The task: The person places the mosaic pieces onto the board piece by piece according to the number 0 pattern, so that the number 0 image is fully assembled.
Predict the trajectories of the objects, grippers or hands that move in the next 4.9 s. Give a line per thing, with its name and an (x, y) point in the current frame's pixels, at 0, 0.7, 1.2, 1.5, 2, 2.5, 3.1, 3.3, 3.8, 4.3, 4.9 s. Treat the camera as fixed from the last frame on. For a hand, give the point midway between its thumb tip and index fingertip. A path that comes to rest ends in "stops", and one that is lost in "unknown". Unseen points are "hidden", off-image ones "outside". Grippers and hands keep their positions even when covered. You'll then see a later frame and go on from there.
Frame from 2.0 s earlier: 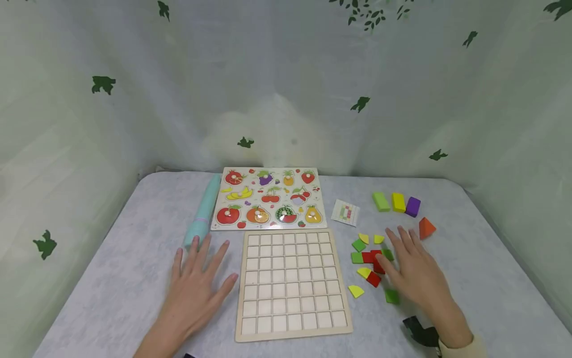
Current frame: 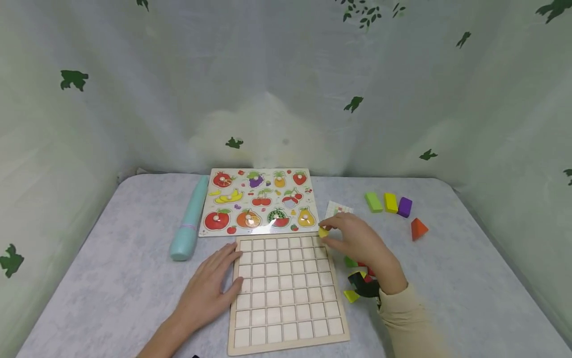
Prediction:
yellow quarter-circle tile: (323, 233) (277, 252) (271, 254) stops
red square tile: (362, 260) (362, 260) (362, 260) (362, 260) (362, 260) (362, 260) (359, 254) (358, 250) (340, 243) (304, 246) (284, 255)
right hand: (313, 235) (266, 255) (262, 258) (266, 258) (303, 242) (344, 235) (350, 255) (348, 252) (330, 246) (294, 249) (273, 256)

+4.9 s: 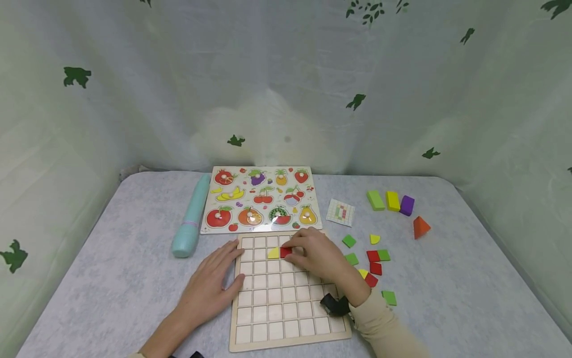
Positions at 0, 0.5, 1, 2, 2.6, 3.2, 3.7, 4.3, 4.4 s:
red square tile: (373, 256) (373, 256) (372, 254) (369, 252) (340, 243) (313, 255) (299, 264) stops
right hand: (275, 253) (288, 253) (334, 248) (359, 254) (332, 247) (304, 256) (291, 267) (318, 250) (327, 246)

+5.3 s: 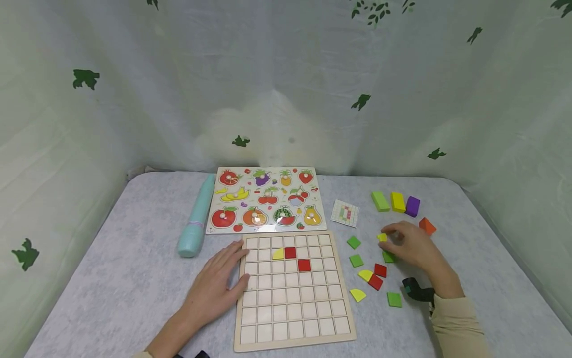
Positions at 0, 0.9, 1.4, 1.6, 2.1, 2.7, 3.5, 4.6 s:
yellow quarter-circle tile: (382, 237) (350, 236) (316, 245) (308, 247) (302, 252) stops
red square tile: (381, 271) (381, 271) (381, 271) (381, 271) (381, 271) (380, 270) (380, 269) (365, 248)
right hand: (372, 240) (340, 239) (305, 248) (296, 251) (291, 253) (326, 245) (363, 259) (357, 251)

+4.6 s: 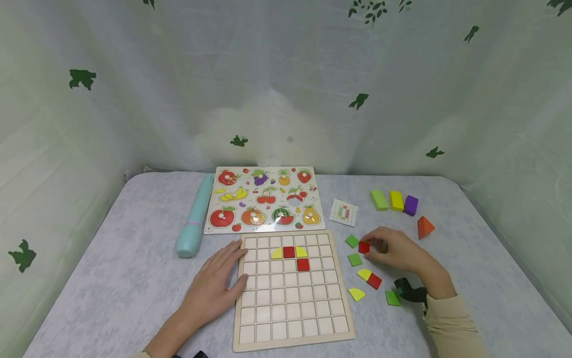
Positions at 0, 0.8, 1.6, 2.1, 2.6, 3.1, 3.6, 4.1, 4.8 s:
red square tile: (364, 247) (352, 249) (305, 273) stops
right hand: (355, 250) (344, 253) (297, 276) (296, 280) (297, 281) (307, 270) (339, 252) (355, 268) (356, 278)

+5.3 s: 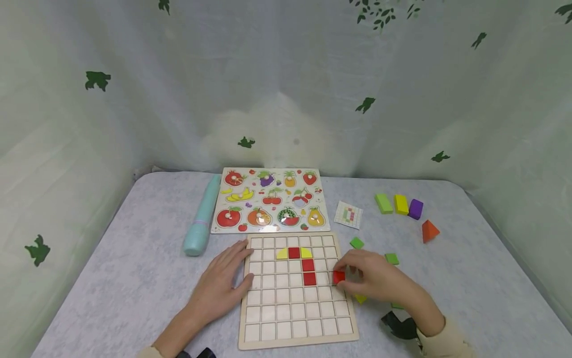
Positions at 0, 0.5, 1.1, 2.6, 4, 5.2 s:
red square tile: (339, 277) (313, 293) stops
yellow quarter-circle tile: (368, 274) (368, 274) (368, 274) (363, 285) (312, 308) (312, 308)
right hand: (327, 281) (302, 295) (303, 296) (354, 286) (304, 311) (361, 288)

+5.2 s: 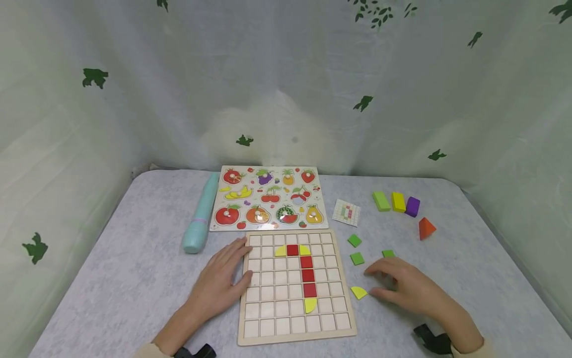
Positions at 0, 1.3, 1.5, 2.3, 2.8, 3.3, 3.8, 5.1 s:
green square tile: hidden (356, 279) (343, 276) (298, 306) stops
yellow quarter-circle tile: (358, 292) (358, 292) (358, 292) (358, 292) (358, 292) (358, 292) (358, 292) (355, 276)
right hand: (359, 285) (344, 283) (331, 281) (287, 309) (288, 309) (320, 281) (343, 287) (344, 279)

